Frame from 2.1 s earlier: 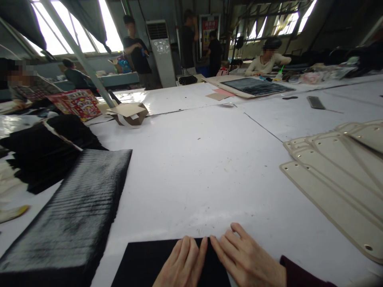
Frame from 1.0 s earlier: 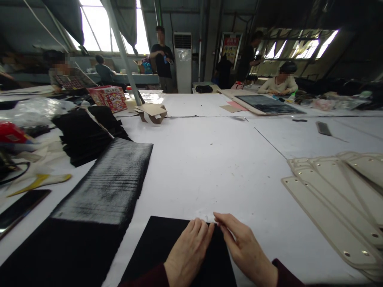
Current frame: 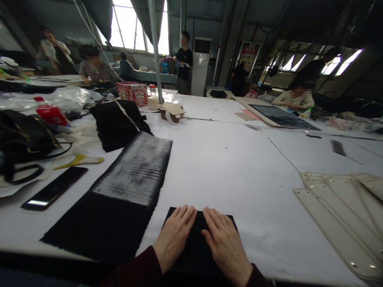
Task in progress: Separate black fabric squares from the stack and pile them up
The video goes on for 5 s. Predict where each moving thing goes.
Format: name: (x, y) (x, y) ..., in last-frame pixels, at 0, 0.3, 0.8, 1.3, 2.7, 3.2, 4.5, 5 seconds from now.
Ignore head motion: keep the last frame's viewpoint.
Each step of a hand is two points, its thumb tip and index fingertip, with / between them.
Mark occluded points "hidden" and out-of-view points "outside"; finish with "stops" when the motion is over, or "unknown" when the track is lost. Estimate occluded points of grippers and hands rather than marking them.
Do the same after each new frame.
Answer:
black fabric square: (199, 246) (196, 243) (194, 246) (237, 188) stops
black fabric square: (102, 227) (102, 227) (102, 227) (102, 227) (102, 227) (96, 222) (79, 221) (122, 224)
left hand: (181, 227)/(197, 212) (165, 226)/(179, 210) (175, 231)/(183, 212) (175, 237)/(171, 214) (133, 235)/(131, 226) (123, 227)/(129, 228) (67, 212)/(82, 215) unknown
right hand: (211, 230)/(207, 212) (219, 244)/(223, 219) (185, 238)/(188, 213) (227, 238)/(235, 216) (222, 205)/(224, 197) (146, 235)/(134, 227) (131, 228)/(128, 220) (132, 226)/(126, 222)

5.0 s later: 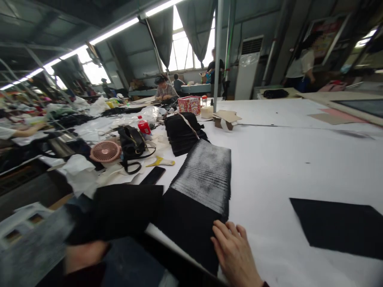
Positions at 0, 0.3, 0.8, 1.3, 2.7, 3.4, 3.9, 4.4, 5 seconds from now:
black fabric square: (210, 232) (238, 245) (305, 275) outside outside (290, 263) (283, 255) (278, 250) (281, 253)
right hand: (217, 237)/(211, 232) (218, 237)/(214, 235) (348, 270)/(335, 283) (326, 272)/(314, 254) (270, 228)/(268, 226) (268, 230)/(258, 220) (266, 232)/(257, 218) stops

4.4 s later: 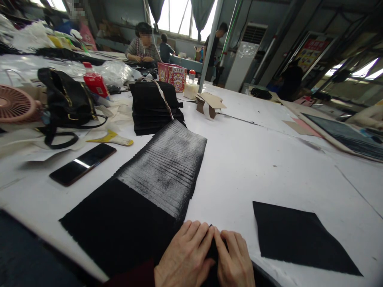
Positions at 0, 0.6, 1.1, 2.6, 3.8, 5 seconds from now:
black fabric square: (230, 275) (233, 278) (238, 286) outside outside outside
left hand: (213, 261)/(218, 232) (213, 260)/(216, 231) (207, 246)/(221, 221) outside outside outside
right hand: (221, 248)/(213, 228) (222, 247)/(213, 228) (223, 247)/(216, 229) outside outside outside

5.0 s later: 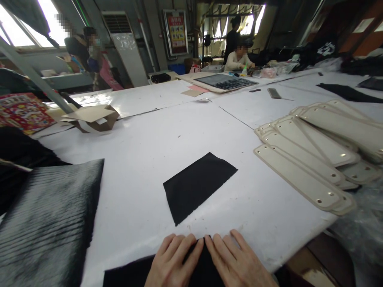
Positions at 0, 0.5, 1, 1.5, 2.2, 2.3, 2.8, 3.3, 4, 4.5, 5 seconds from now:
black fabric square: (177, 273) (173, 286) outside outside outside outside outside outside outside outside outside
left hand: (194, 259)/(204, 241) (191, 259)/(204, 240) (185, 266)/(193, 253) (141, 277)/(157, 260) (134, 284)/(147, 266) (134, 284)/(147, 266) (132, 286)/(137, 261) outside/(105, 267) outside/(100, 284) outside outside
right hand: (220, 260)/(207, 240) (226, 260)/(205, 239) (195, 249)/(185, 239) (192, 274)/(175, 259) outside/(161, 271) outside/(159, 273) (138, 282)/(129, 267) (111, 278)/(101, 274) (116, 281)/outside outside outside

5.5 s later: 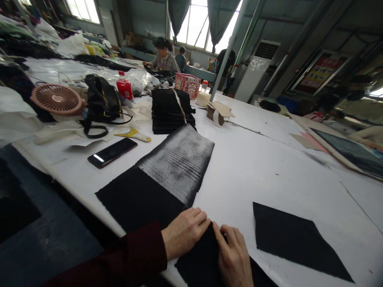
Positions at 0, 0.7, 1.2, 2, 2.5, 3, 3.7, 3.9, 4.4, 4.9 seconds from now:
black fabric square: (212, 263) (227, 283) outside outside outside outside outside outside outside outside
left hand: (205, 228)/(210, 226) (213, 237)/(223, 230) (215, 243)/(228, 234) (224, 256)/(243, 249) (238, 272)/(254, 262) (247, 281)/(268, 276) outside outside (241, 278)/(258, 268) (216, 247)/(225, 238)
right hand: (224, 240)/(213, 222) (230, 244)/(219, 227) (241, 254)/(231, 237) (269, 281)/(255, 261) outside/(270, 276) outside/(279, 285) outside outside outside/(268, 269) outside

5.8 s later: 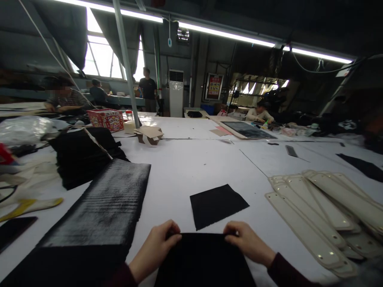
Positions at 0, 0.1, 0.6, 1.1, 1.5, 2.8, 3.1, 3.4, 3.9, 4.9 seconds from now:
black fabric square: (203, 263) (216, 232) (220, 204) (222, 196) stops
black fabric square: (69, 268) (69, 268) (69, 268) (69, 268) outside (166, 257) (198, 277) (192, 277) (190, 263) (179, 254)
left hand: (180, 235)/(179, 237) (192, 210)/(193, 211) (165, 210)/(165, 208) outside outside unknown
right hand: (229, 238)/(226, 239) (233, 206)/(229, 206) (214, 211)/(211, 201) (186, 235)/(184, 219) outside/(92, 284) (182, 259)/(182, 256) (217, 252)/(215, 249) (185, 230)/(183, 230) (177, 232)/(171, 227) (173, 238)/(162, 232)

